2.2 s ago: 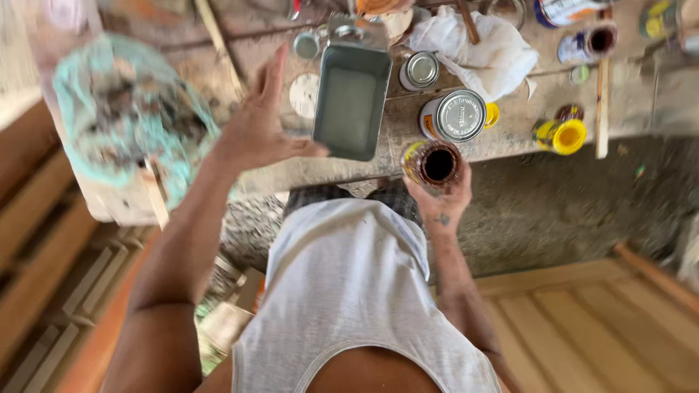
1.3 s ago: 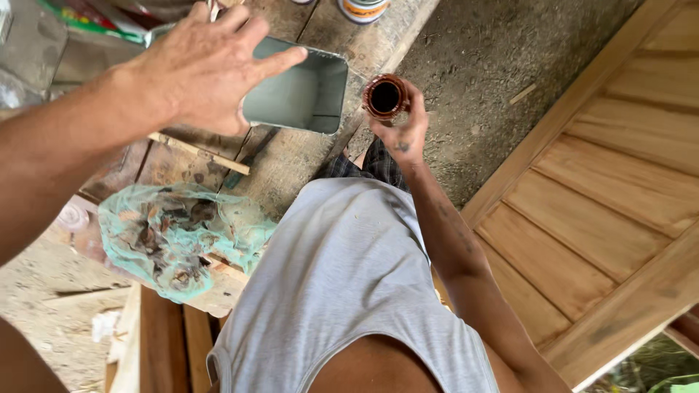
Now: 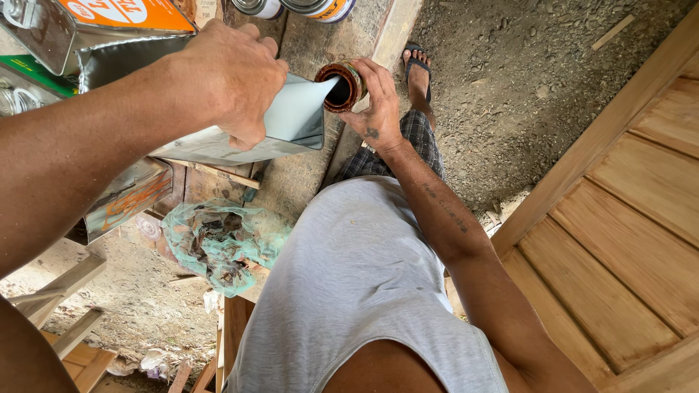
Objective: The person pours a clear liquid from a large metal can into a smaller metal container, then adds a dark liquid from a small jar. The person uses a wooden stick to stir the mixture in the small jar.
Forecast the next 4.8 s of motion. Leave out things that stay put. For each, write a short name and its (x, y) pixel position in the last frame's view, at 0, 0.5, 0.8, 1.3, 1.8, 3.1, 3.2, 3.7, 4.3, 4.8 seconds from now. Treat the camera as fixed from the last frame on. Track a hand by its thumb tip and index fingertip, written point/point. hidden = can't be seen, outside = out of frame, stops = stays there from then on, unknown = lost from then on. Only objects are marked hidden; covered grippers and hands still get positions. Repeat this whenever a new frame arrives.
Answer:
large open-top rectangular metal can: (218, 111) (220, 113) (219, 116) (225, 116) (252, 115) (207, 207) stops
small jar of dark stain with yellow label: (341, 86) (342, 89) (342, 92) (339, 92) (383, 103) (363, 129) (362, 130) stops
long wooden stirring stick: (214, 171) (214, 171) (214, 171) (214, 171) (214, 171) (191, 302) (241, 259) (324, 175) (311, 163) (303, 174)
left hand: (227, 141)/(253, 85) (230, 144)/(249, 100) (233, 146)/(253, 101) (231, 144)/(265, 81) (239, 146)/(240, 86) (215, 287)/(185, 283) (275, 236)/(244, 238) (328, 171)/(329, 158) (331, 166)/(323, 160) (323, 171)/(320, 164)
right hand: (339, 116)/(353, 62) (334, 114)/(353, 64) (332, 115)/(353, 66) (341, 120)/(352, 69) (367, 121)/(388, 84) (351, 154)/(373, 113) (354, 153)/(371, 113) (354, 157)/(366, 118) stops

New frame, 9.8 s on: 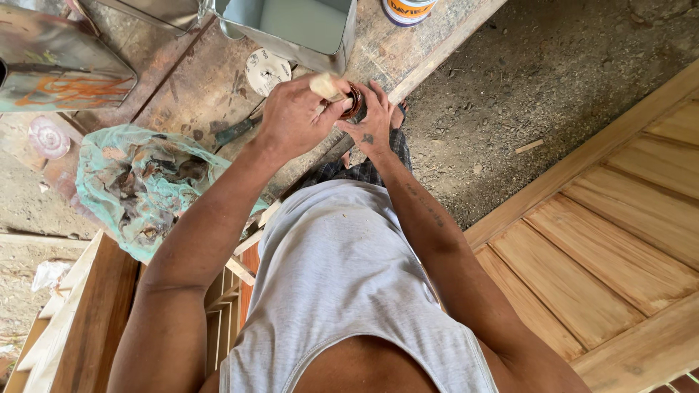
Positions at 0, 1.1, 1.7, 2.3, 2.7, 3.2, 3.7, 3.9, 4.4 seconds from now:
small jar of dark stain with yellow label: (352, 105) (361, 91) (363, 88) (361, 91) (362, 87) (365, 85) (361, 89) (363, 80) (369, 64)
long wooden stirring stick: (329, 90) (336, 73) (343, 87) (337, 72) (340, 83) (341, 80) (335, 83) (332, 82) (336, 63)
left hand: (344, 99)/(342, 91) (347, 88)/(346, 70) (347, 91)/(347, 75) (347, 85)/(343, 71) (347, 88)/(346, 77) (350, 87)/(349, 78) (346, 88)/(345, 78) (340, 87)/(338, 72) (335, 73)/(334, 53)
right hand: (331, 126)/(357, 83) (341, 112)/(367, 72) (339, 108)/(365, 69) (345, 115)/(363, 72) (345, 111)/(365, 69) (347, 110)/(368, 70) (344, 108)/(366, 69) (344, 101)/(362, 61) (344, 81)/(361, 41)

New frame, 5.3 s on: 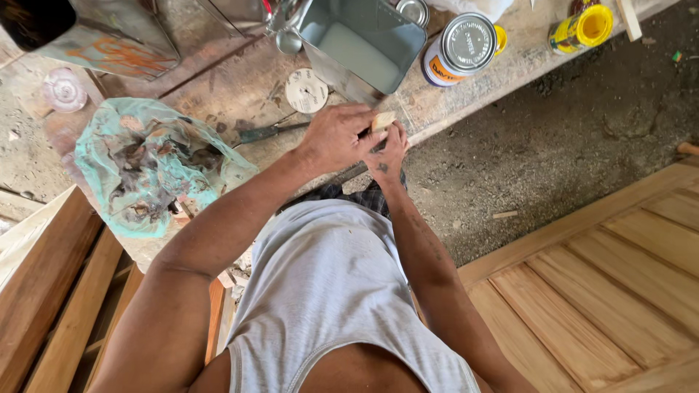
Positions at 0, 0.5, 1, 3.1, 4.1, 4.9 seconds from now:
large open-top rectangular metal can: (355, 46) (355, 46) (355, 46) (355, 46) (355, 46) (331, 83)
small jar of dark stain with yellow label: (379, 140) (409, 135) (460, 30) outside (398, 130) (380, 146)
long wooden stirring stick: (382, 122) (377, 109) outside outside (506, 72) (457, 101)
left hand: (379, 134)/(379, 119) (399, 117)/(399, 106) outside outside (482, 93)/(496, 65) unknown
right hand: (363, 137)/(381, 124) (386, 147)/(423, 118) (443, 52)/(494, 5) (440, 24)/outside (378, 142)/(414, 113) (362, 151)/(393, 138)

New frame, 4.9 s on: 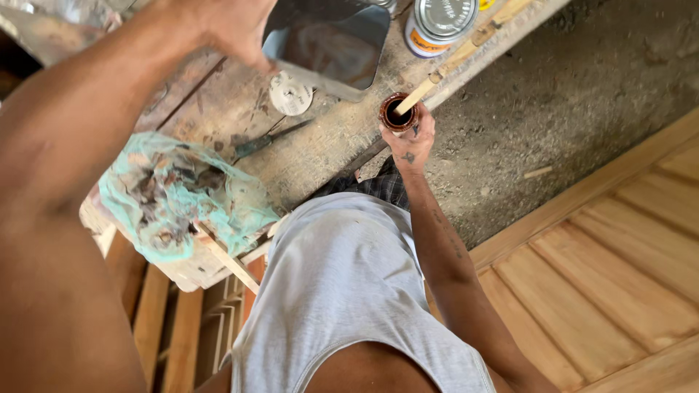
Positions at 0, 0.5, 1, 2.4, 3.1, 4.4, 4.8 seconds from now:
large open-top rectangular metal can: (296, 83) (313, 92) (308, 117) (303, 114) (300, 116) (339, 38) (339, 38)
small jar of dark stain with yellow label: (400, 114) (385, 106) (377, 104) (375, 106) (374, 107) (363, 132) (376, 142)
long wooden stirring stick: (461, 55) (461, 55) (461, 55) (461, 55) (461, 55) (461, 55) (432, 74)
right hand: (381, 125)/(413, 100) (369, 122)/(401, 97) (363, 122)/(393, 95) (363, 128)/(388, 95) (357, 132)/(388, 98) (350, 148)/(379, 121) (351, 147)/(374, 124)

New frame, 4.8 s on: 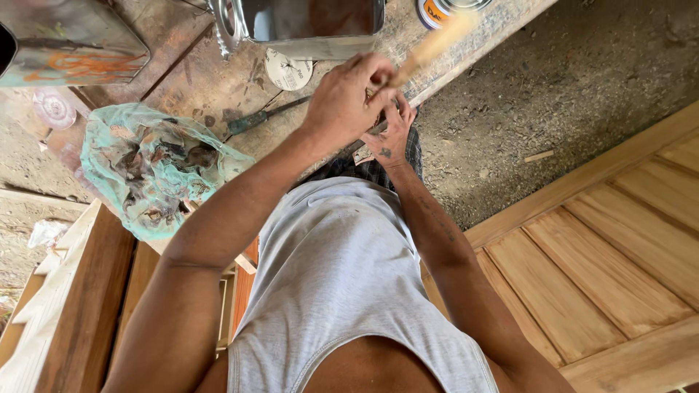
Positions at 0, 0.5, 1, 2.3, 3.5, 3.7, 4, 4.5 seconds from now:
small jar of dark stain with yellow label: (379, 118) (376, 119) (367, 104) (364, 93) (362, 89) (360, 88) (362, 87) (379, 72)
long wooden stirring stick: (421, 55) (414, 58) (341, 122) (339, 82) (340, 66) (324, 59) (278, 51) (355, 88)
left hand: (395, 97)/(383, 70) (398, 102)/(381, 84) (366, 119)/(370, 106) (362, 104)/(361, 97) (366, 90)/(365, 79) (365, 88)/(364, 76) (339, 72)/(336, 63) (365, 88)/(379, 69)
right hand: (353, 125)/(376, 98) (349, 132)/(376, 98) (350, 125)/(378, 90) (351, 116)/(376, 80) (354, 114)/(374, 72) (354, 115)/(374, 74) (357, 111)/(375, 70) (366, 95)/(380, 50)

